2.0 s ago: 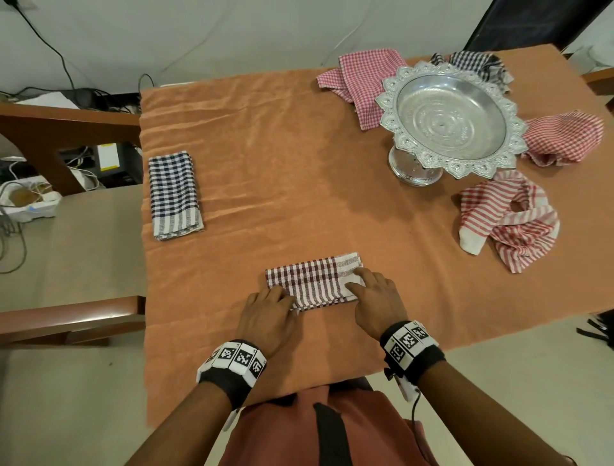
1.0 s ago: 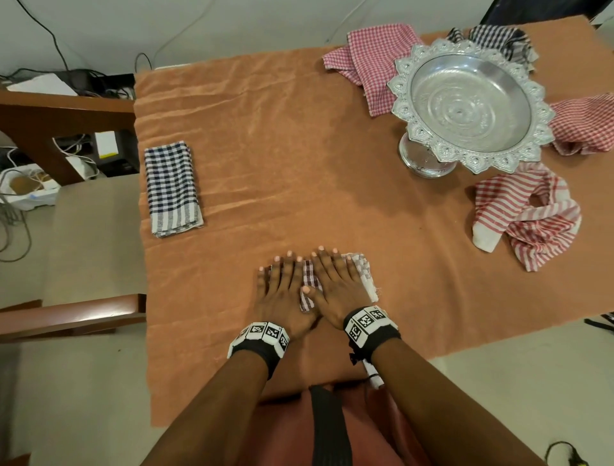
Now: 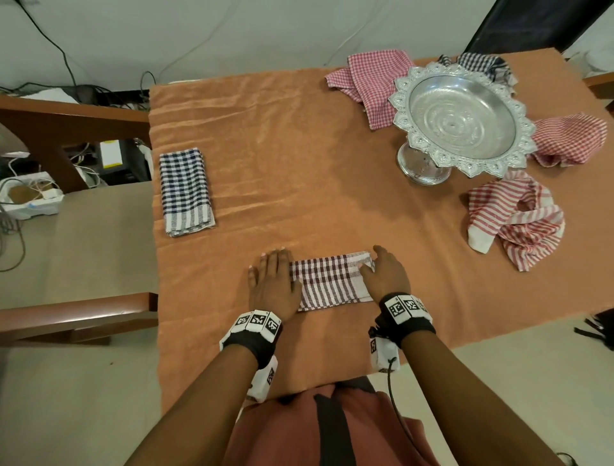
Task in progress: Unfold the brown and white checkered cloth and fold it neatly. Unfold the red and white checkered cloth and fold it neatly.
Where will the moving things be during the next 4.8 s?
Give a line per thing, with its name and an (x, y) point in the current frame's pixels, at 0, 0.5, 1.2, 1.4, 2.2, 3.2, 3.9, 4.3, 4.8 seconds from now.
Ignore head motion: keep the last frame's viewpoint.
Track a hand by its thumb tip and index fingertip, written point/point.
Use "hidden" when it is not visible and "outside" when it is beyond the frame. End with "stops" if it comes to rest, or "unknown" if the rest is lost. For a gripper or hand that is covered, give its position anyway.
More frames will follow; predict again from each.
brown and white checkered cloth: (321, 282) (326, 284) (321, 318) (320, 331) (322, 355) (326, 358) (324, 350) stops
red and white checkered cloth: (372, 82) (372, 82) (372, 82) (372, 82) (372, 82) (372, 82) (372, 82) (372, 82) (381, 72)
left hand: (301, 275)/(283, 246) (287, 279)/(286, 266) (279, 338)/(265, 304) (279, 358)/(259, 317) (276, 382)/(254, 356) (280, 351)/(274, 330) (311, 229)/(318, 216) (336, 143)/(340, 133) (366, 114)/(369, 112)
right hand: (363, 265)/(375, 246) (359, 278)/(370, 260) (355, 304)/(365, 282) (360, 332)/(367, 298) (366, 355)/(368, 316) (375, 336)/(375, 314) (355, 242)/(355, 229) (349, 141)/(355, 128) (371, 120)/(380, 123)

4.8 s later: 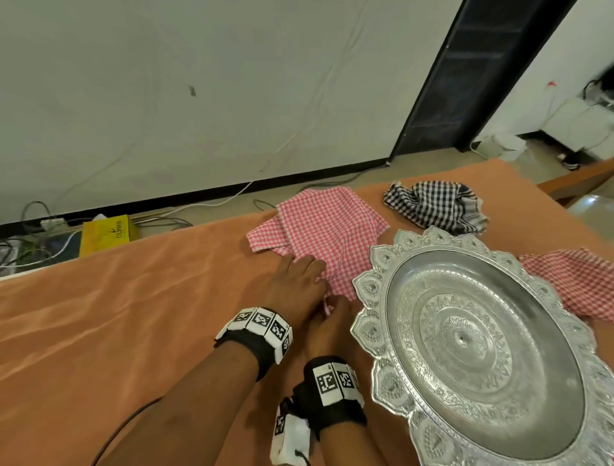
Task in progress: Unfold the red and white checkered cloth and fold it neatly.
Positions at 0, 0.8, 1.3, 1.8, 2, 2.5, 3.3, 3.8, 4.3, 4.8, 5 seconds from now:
red and white checkered cloth: (326, 231) (200, 463) hidden hidden hidden hidden outside outside outside outside outside
left hand: (315, 296)/(318, 285) outside unknown
right hand: (323, 299)/(337, 295) outside unknown

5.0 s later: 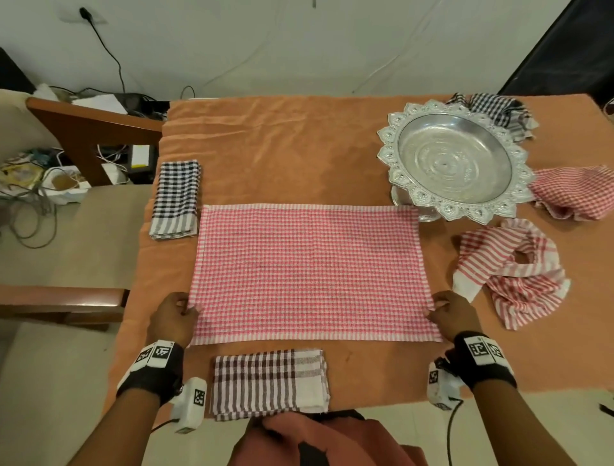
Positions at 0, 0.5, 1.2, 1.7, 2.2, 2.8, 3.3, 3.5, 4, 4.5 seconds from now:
left hand: (199, 306)/(190, 299) (198, 299)/(186, 289) (274, 236)/(258, 214) (272, 232)/(241, 208) (283, 261)/(275, 236) (251, 269)/(236, 244) (278, 296)/(271, 264) (280, 312)/(275, 280) (252, 311)/(236, 275) (217, 304)/(203, 283)
right hand: (424, 314)/(432, 303) (419, 302)/(428, 288) (280, 237)/(289, 216) (360, 231)/(378, 213) (283, 258)/(289, 229) (375, 265)/(395, 245) (300, 292)/(309, 261) (285, 316)/(290, 282) (385, 320)/(401, 285) (384, 290)/(394, 275)

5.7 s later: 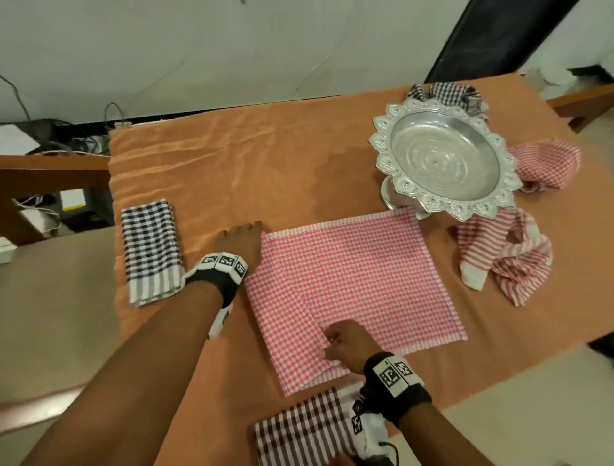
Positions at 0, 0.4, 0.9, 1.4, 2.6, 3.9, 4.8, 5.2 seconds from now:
red and white checkered cloth: (345, 293) (356, 288) (392, 297) (389, 291) (395, 287) (315, 325) (299, 293) (291, 297)
left hand: (257, 242)/(263, 227) (299, 218)/(299, 219) (392, 213)/(388, 213) (408, 219)/(395, 222) (354, 303)/(350, 298) (192, 302)/(194, 283) (267, 270)/(254, 244) (258, 271)/(237, 250)
right hand: (321, 352)/(327, 350) (354, 342)/(358, 342) (446, 330)/(448, 331) (468, 321)/(471, 326) (347, 266)/(332, 267) (422, 234)/(410, 228) (258, 262)/(259, 245) (287, 264)/(294, 234)

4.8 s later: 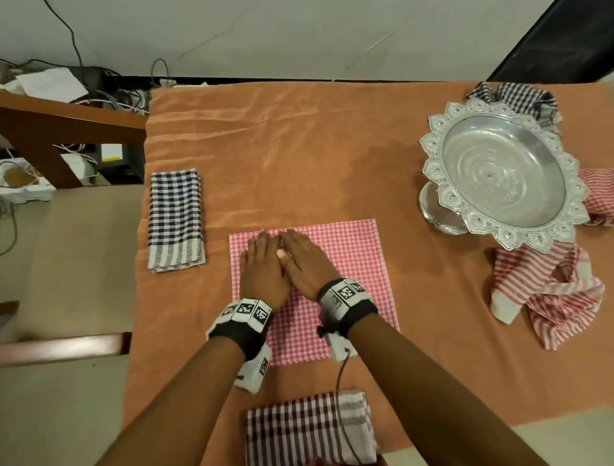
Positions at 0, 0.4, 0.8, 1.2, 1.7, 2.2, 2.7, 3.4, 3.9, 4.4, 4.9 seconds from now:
red and white checkered cloth: (315, 291) (306, 293) (305, 293) (313, 286) (312, 291) (314, 290) (313, 293) (315, 293) (332, 292) (334, 290) (355, 291)
left hand: (286, 261)/(278, 232) (278, 260)/(260, 234) (269, 256)/(250, 232) (291, 323)/(278, 288) (293, 319)/(262, 282) (308, 335)/(297, 299) (276, 327)/(265, 297) (250, 303)/(260, 316) (275, 283)/(279, 287) (266, 230)/(278, 221) (359, 215)/(360, 213)
right hand: (279, 252)/(283, 234) (307, 258)/(320, 228) (321, 253)/(342, 222) (287, 317)/(293, 282) (353, 310)/(361, 275) (321, 348)/(321, 305) (359, 327)/(366, 295) (291, 323)/(295, 312) (301, 329)/(298, 323) (312, 322)/(307, 304) (387, 320)/(385, 309)

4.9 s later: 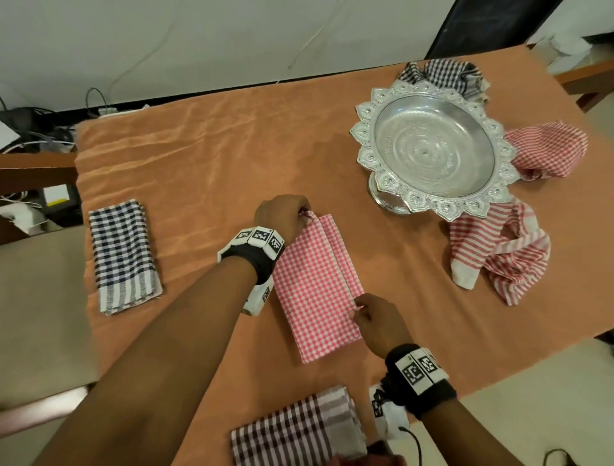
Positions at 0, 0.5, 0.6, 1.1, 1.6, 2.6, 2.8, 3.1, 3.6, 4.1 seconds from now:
red and white checkered cloth: (319, 288) (325, 289) (324, 289) (306, 280) (282, 285) (283, 281) (286, 281) (286, 283) (287, 284) (311, 271)
left hand: (307, 213)/(309, 211) (320, 222)/(319, 209) (315, 225)/(315, 211) (249, 254)/(248, 256) (249, 292)/(236, 269) (276, 298)/(256, 266) (272, 319)/(252, 286) (274, 317)/(245, 284) (245, 307)/(229, 292) (300, 292)/(301, 274)
right hand: (354, 311)/(352, 299) (363, 308)/(365, 306) (359, 310)/(364, 306) (356, 264)/(352, 257) (268, 274)/(270, 250) (276, 282)/(285, 251) (270, 321)/(271, 289) (317, 321)/(321, 284) (293, 322)/(288, 296) (305, 278)/(295, 286)

